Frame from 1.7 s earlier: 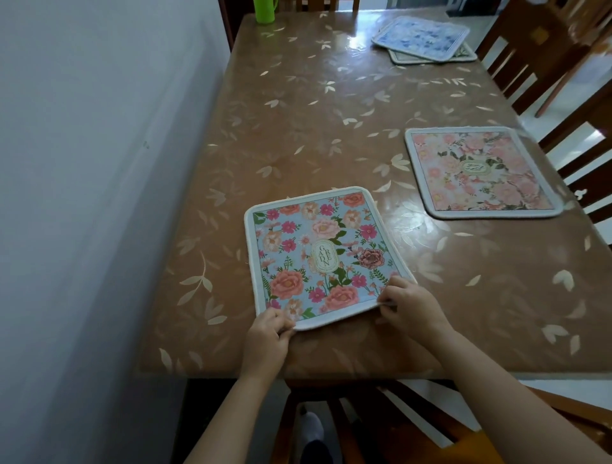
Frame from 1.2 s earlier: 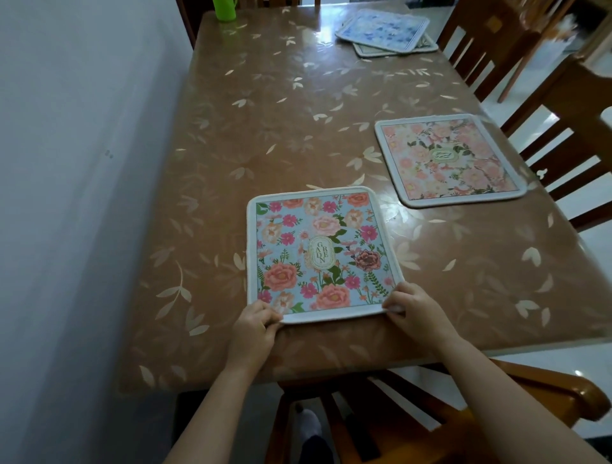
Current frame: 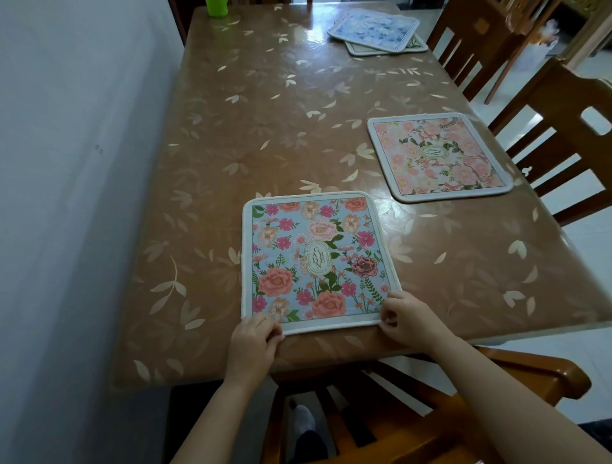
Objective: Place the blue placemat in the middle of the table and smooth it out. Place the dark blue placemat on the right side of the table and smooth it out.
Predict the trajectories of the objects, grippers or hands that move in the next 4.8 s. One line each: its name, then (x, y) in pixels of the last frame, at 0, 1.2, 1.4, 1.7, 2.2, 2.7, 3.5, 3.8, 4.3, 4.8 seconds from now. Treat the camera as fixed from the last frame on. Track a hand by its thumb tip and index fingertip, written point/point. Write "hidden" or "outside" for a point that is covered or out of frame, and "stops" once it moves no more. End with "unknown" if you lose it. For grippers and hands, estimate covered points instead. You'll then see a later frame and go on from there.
left hand: (280, 339)/(279, 336) (304, 298)/(298, 267) (303, 264)/(296, 236) (298, 225)/(292, 202) (304, 251)/(289, 223) (323, 309)/(311, 276) (369, 337)/(359, 310) (445, 343)/(434, 311) outside outside
right hand: (381, 320)/(386, 319) (331, 306)/(330, 272) (320, 276)/(318, 241) (313, 229)/(311, 199) (331, 249)/(341, 218) (334, 307)/(347, 269) (395, 331)/(395, 307) (471, 318)/(468, 284) outside outside

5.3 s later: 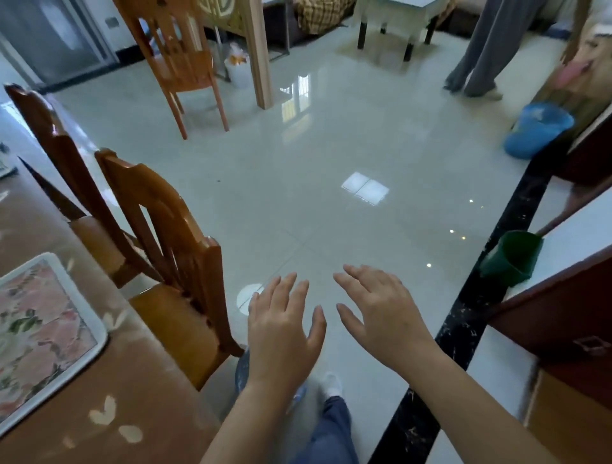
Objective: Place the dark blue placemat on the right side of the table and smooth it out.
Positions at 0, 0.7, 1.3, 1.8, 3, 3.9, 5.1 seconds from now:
left hand: (318, 309)/(304, 284) (325, 152)/(311, 139) (243, 75)/(226, 72) (122, 56)/(104, 57) outside outside outside
right hand: (341, 309)/(341, 278) (342, 142)/(336, 125) (255, 67)/(245, 53) (135, 51)/(120, 39) outside outside outside

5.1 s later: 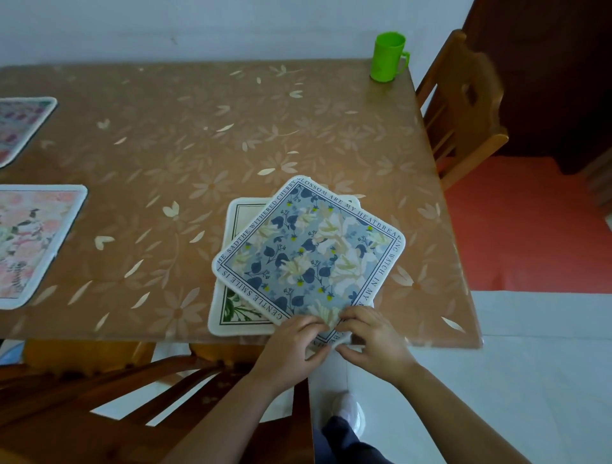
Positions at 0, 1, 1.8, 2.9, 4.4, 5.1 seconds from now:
dark blue floral placemat with lettered border: (310, 255) (283, 254) (320, 267) outside (545, 42) (441, 60)
left hand: (330, 342)/(328, 321) (246, 320)/(247, 312) (287, 316)/(291, 311) outside outside outside
right hand: (339, 348)/(340, 332) (303, 303)/(301, 303) (339, 312)/(338, 312) outside outside outside

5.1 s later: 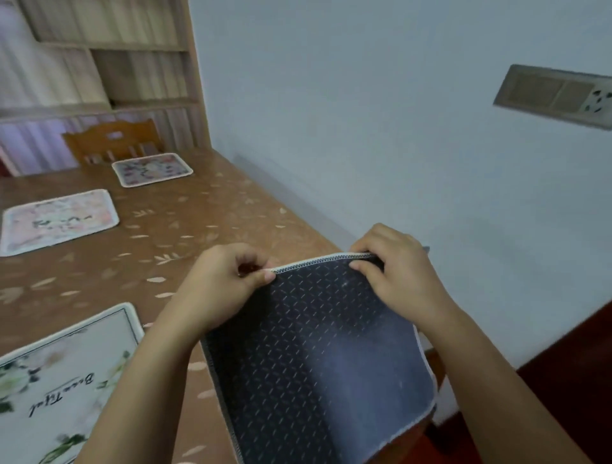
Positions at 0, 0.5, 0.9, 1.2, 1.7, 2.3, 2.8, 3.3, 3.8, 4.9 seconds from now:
dark blue floral placemat with lettered border: (320, 359) (240, 279) (236, 289) (255, 267) (267, 316) (267, 326) (273, 327) (273, 328) (273, 328) (279, 340)
left hand: (272, 272)/(275, 274) (200, 270)/(198, 272) (202, 247)/(203, 248) (227, 285)/(230, 283) (259, 369)/(262, 366) (271, 392)/(272, 389) (275, 396)/(275, 393) (277, 394)/(275, 395) (278, 394)/(274, 396) (289, 409)/(287, 408)
right hand: (352, 260)/(352, 256) (271, 255)/(271, 254) (262, 235)/(264, 235) (281, 257)/(280, 256) (307, 339)/(306, 336) (314, 358)/(312, 357) (323, 359)/(323, 355) (324, 359)/(327, 355) (325, 359)/(328, 357) (335, 367)/(336, 364)

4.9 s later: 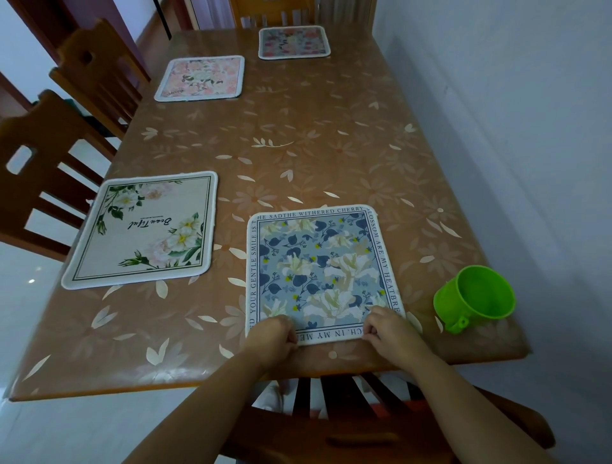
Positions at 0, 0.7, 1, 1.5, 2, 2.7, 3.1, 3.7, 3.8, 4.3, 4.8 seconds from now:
left hand: (294, 339)/(294, 336) (290, 337)/(289, 337) (291, 338)/(289, 337) (290, 338)/(289, 339) (292, 337)/(290, 338) (314, 340)/(312, 293) (313, 285)/(305, 250) (302, 232)/(294, 210) (305, 238)/(292, 213) (313, 296)/(303, 259) (317, 310)/(303, 273)
right hand: (362, 331)/(366, 329) (358, 334)/(362, 333) (359, 335)/(360, 327) (364, 335)/(360, 330) (366, 335)/(362, 332) (322, 331)/(316, 297) (313, 286)/(310, 249) (324, 223)/(333, 201) (328, 226)/(339, 204) (337, 286)/(345, 256) (325, 306)/(336, 279)

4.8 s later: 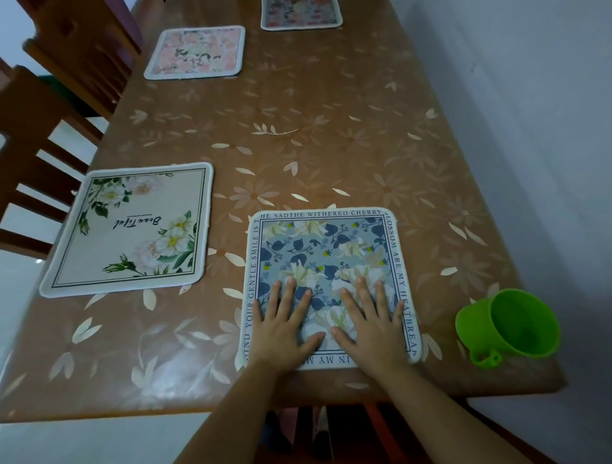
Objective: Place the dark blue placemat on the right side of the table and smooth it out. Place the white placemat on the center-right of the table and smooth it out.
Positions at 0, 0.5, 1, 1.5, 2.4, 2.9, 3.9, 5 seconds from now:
left hand: (323, 330)/(307, 286) (291, 321)/(283, 285) outside/(44, 438) outside outside outside outside/(2, 93) (75, 212)/(95, 208)
right hand: (332, 325)/(344, 292) (312, 331)/(314, 299) (91, 453)/(99, 400) outside outside outside (19, 126)/(34, 112) (64, 222)/(92, 226)

